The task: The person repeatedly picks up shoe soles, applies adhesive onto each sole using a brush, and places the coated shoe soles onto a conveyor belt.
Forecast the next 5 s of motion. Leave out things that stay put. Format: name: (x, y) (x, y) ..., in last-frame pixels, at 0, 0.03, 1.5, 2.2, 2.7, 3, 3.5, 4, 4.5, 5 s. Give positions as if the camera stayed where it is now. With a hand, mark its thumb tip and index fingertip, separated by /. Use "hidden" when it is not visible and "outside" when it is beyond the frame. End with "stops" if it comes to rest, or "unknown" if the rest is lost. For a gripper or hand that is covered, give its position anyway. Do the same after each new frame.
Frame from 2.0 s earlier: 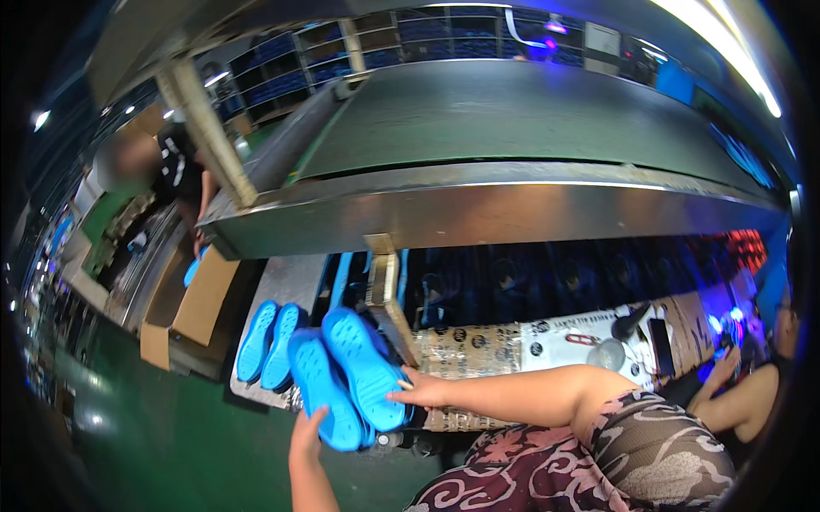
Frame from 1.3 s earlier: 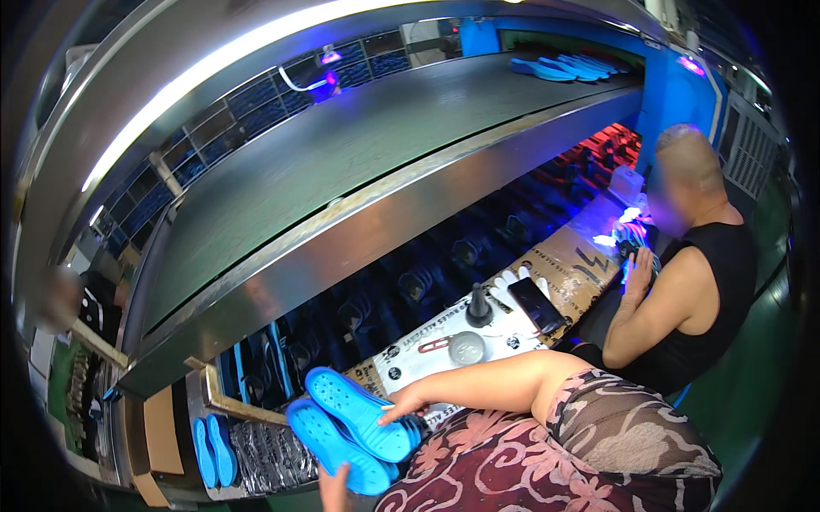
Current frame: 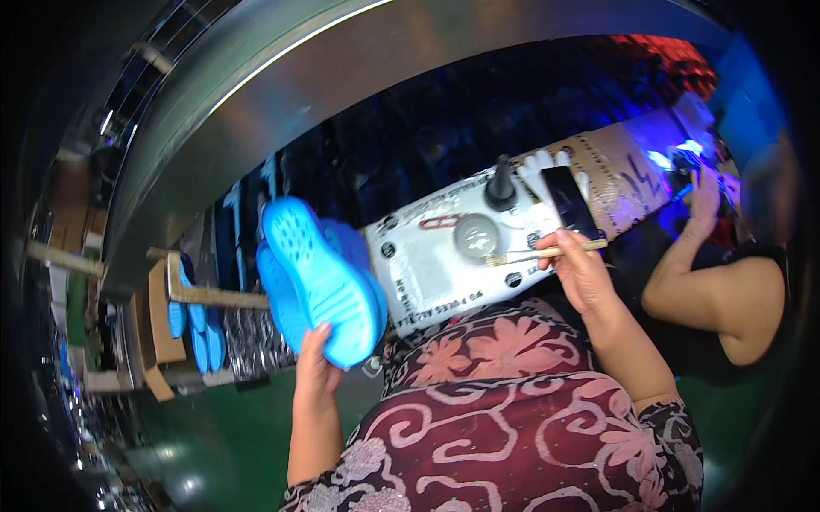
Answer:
wooden-handled glue brush: (545, 252) (544, 254) (482, 305) (484, 308) (484, 304) (511, 295) (597, 278) (595, 271) (537, 269) (507, 237)
blue shoe sole: (320, 278) (322, 275) (319, 235) (308, 254) (302, 247) (294, 271) (516, 180) outside outside hidden
left hand: (329, 326)/(330, 307) (340, 324)/(338, 302) (406, 306)/(393, 291) (406, 303)/(393, 290) (406, 303)/(389, 287) (409, 305)/(394, 284) (512, 314)/(514, 215) (579, 110)/(577, 104) (293, 341)/(270, 326) (290, 345)/(299, 330)
right hand: (559, 233)/(538, 247) (556, 232)/(535, 247) (464, 312)/(468, 306) (466, 313)/(470, 307) (470, 300)/(473, 305) (498, 287)/(498, 294) (571, 261)/(562, 274) (595, 253)/(580, 266) (532, 253)/(519, 268) (493, 233)/(497, 236)

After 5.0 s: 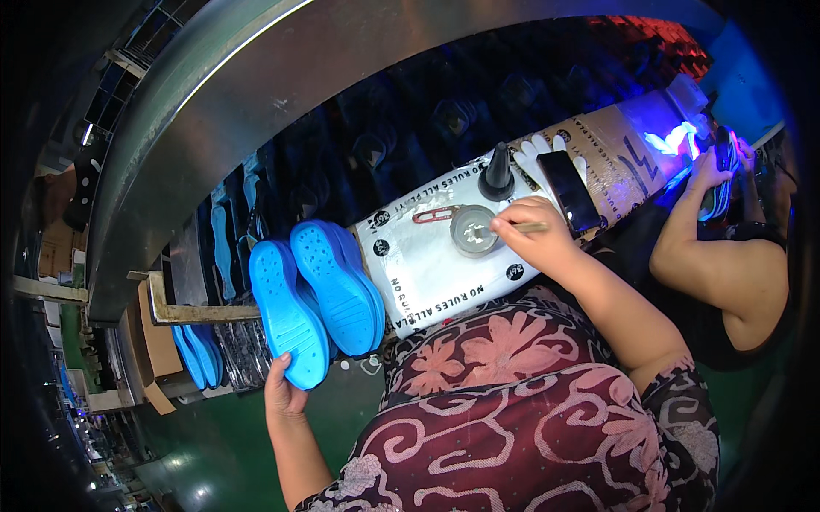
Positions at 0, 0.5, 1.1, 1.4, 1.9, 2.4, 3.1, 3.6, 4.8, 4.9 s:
wooden-handled glue brush: (512, 229) (515, 221) (524, 257) (494, 295) (497, 291) (494, 299) (517, 305) (514, 302) (546, 277) (565, 267)
blue shoe sole: (288, 314) (290, 310) (312, 236) (314, 223) (326, 218) (327, 223) (374, 247) (310, 357) (255, 238) (292, 215)
left hand: (286, 355)/(294, 336) (290, 357)/(306, 336) (383, 298)/(360, 278) (395, 302)/(376, 283) (402, 303)/(386, 290) (408, 305)/(399, 295) (427, 316)/(419, 285) (392, 311)/(379, 290) (382, 304)/(356, 263) (380, 318)/(343, 253)
right hand: (497, 226)/(501, 228) (500, 210)/(502, 217) (522, 236)/(506, 256) (477, 288)/(477, 293) (475, 285)/(482, 290) (469, 297)/(478, 298) (468, 297)/(478, 298) (491, 293)/(499, 297) (531, 260)/(527, 275) (548, 251)/(545, 266)

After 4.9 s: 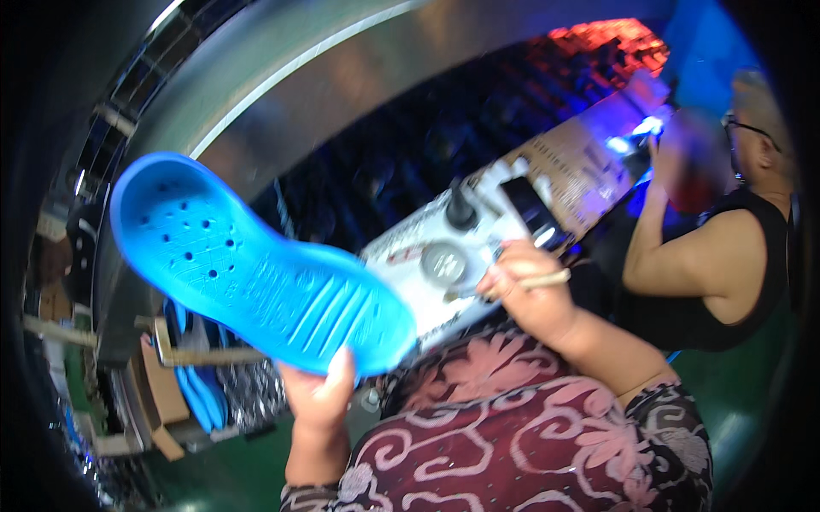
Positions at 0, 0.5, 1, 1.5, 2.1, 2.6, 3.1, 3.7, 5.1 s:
wooden-handled glue brush: (510, 285) (550, 271) (525, 278) (504, 286) (505, 280) (456, 331) (457, 332) (462, 331) (546, 281)
blue shoe sole: (263, 271) outside stops
blue shoe sole: (302, 357) (302, 357) (302, 357) (315, 334) (299, 333) (298, 284) (295, 280) (291, 297) (501, 94)
left hand: (343, 350)/(307, 299) outside (319, 326)/(305, 306) (315, 366)/(302, 364) (340, 356)/(338, 339) (374, 341)/(341, 309) (375, 338)/(341, 311) (378, 341)/(340, 316) (564, 126)/(545, 93)
right hand: (489, 274)/(491, 288) (541, 254)/(532, 272) (514, 263)/(506, 280) (493, 273)/(486, 288) (500, 252)/(493, 280) (433, 329)/(442, 333) (437, 333)/(447, 332) (440, 335)/(449, 331) (536, 266)/(531, 279)

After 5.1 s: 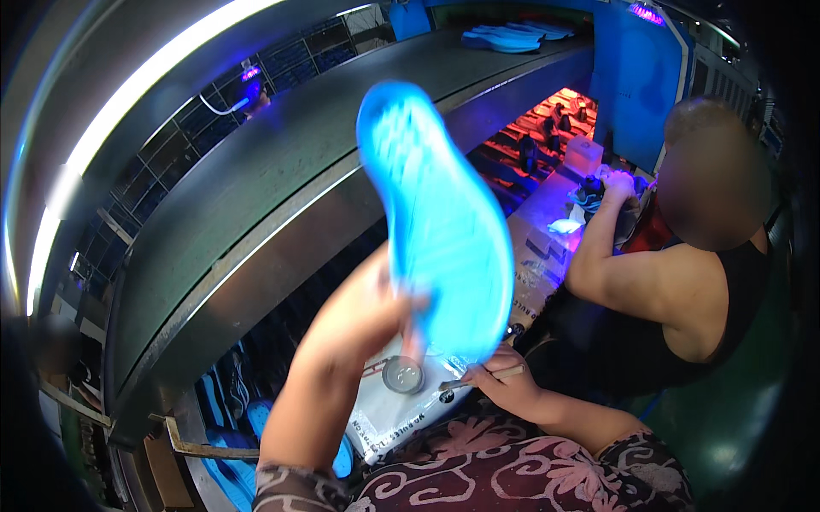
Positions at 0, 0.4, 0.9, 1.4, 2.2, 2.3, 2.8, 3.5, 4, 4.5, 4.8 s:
wooden-handled glue brush: (482, 379) (496, 371) (444, 383) (427, 364) (425, 361) (424, 358) (393, 417) (399, 412) (400, 418) (399, 419) (407, 420)
blue shoe sole: (436, 220) (470, 46) stops
blue shoe sole: (263, 422) (263, 422) (283, 449) (289, 444) (281, 431) (271, 424) (269, 392) (276, 385) (271, 392) (294, 444) (319, 446)
left hand: (422, 293)/(432, 248) (365, 270)/(368, 250) (291, 472)/(269, 463) (296, 469)/(302, 462) (301, 453)/(301, 442) (310, 446)/(302, 435) (335, 432)/(320, 418) (341, 436)/(328, 423) (341, 434)/(333, 428) (346, 438)/(333, 426) (350, 439)/(340, 429)
right hand: (470, 369)/(469, 379) (481, 362)/(478, 373) (437, 378)/(436, 388) (411, 364)/(418, 364) (410, 356)/(417, 362) (416, 347)/(417, 357) (381, 416)/(385, 419) (383, 412)/(392, 413) (384, 419)/(393, 419) (382, 418)/(393, 422) (376, 421)/(386, 419)

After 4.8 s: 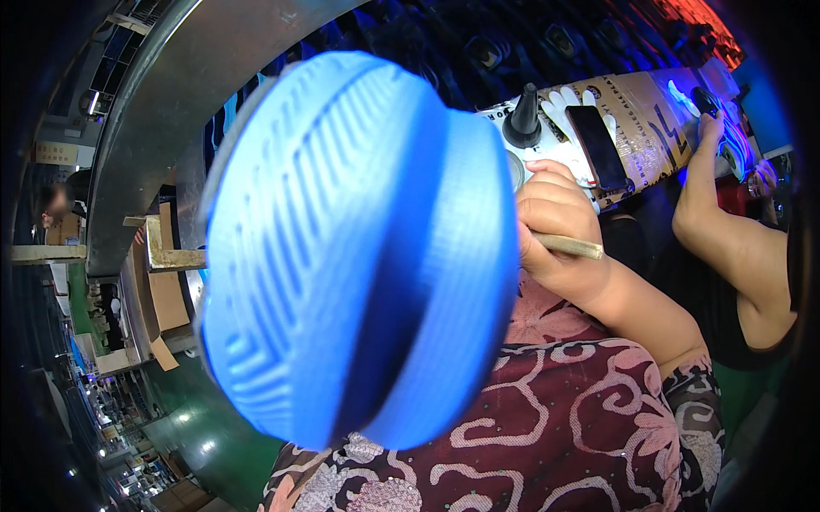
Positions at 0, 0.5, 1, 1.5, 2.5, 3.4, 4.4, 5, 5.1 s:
wooden-handled glue brush: (551, 243) (571, 212) (626, 219) (607, 211) (573, 200) (555, 235) (545, 246) (558, 250) (553, 244)
blue shoe sole: (356, 250) (260, 175) outside hidden hidden hidden hidden hidden hidden
blue shoe sole: (356, 230) (356, 230) (356, 230) (356, 230) hidden (368, 154) (375, 172) (356, 205) (366, 218)
left hand: (425, 248)/(416, 229) (396, 229)/(375, 184) unknown
right hand: (501, 229)/(512, 231) (547, 195)/(554, 210) (610, 198)/(602, 213) (600, 196)/(590, 210) (563, 189)/(549, 213) (545, 225)/(536, 235) (527, 243)/(533, 244) (535, 243)/(538, 247) (534, 239)/(536, 243)

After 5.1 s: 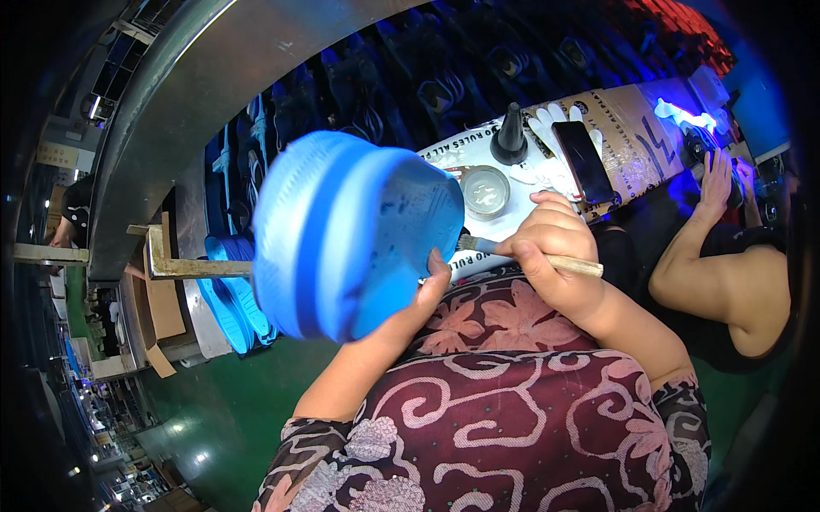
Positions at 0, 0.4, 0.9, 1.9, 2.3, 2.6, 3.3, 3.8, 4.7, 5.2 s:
wooden-handled glue brush: (530, 256) (545, 257) (597, 243) (553, 227) (557, 192) (509, 191) (544, 173) (516, 233) (508, 241) (508, 252)
blue shoe sole: (356, 233) (358, 249) (546, 116) hidden hidden hidden hidden hidden hidden hidden
blue shoe sole: (303, 218) (303, 218) (303, 218) (305, 260) (316, 241) (327, 240) (311, 227) (321, 161) (329, 155) (328, 154)
left hand: (433, 251)/(416, 214) (438, 244)/(421, 224) (550, 242)/(532, 150) (303, 292)/(287, 284) (309, 279)/(303, 270) (326, 280)/(331, 277) (341, 272)/(335, 253) (396, 254)/(368, 222) (406, 252)/(375, 218) (405, 248)/(375, 217)
right hand: (512, 252)/(515, 256) (528, 246)/(528, 252) (579, 223)/(572, 236) (550, 211)/(536, 223) (546, 176)/(538, 188) (494, 186)/(500, 187) (534, 156)/(528, 171) (507, 213)/(497, 227) (487, 232)/(492, 239) (485, 246)/(490, 250)

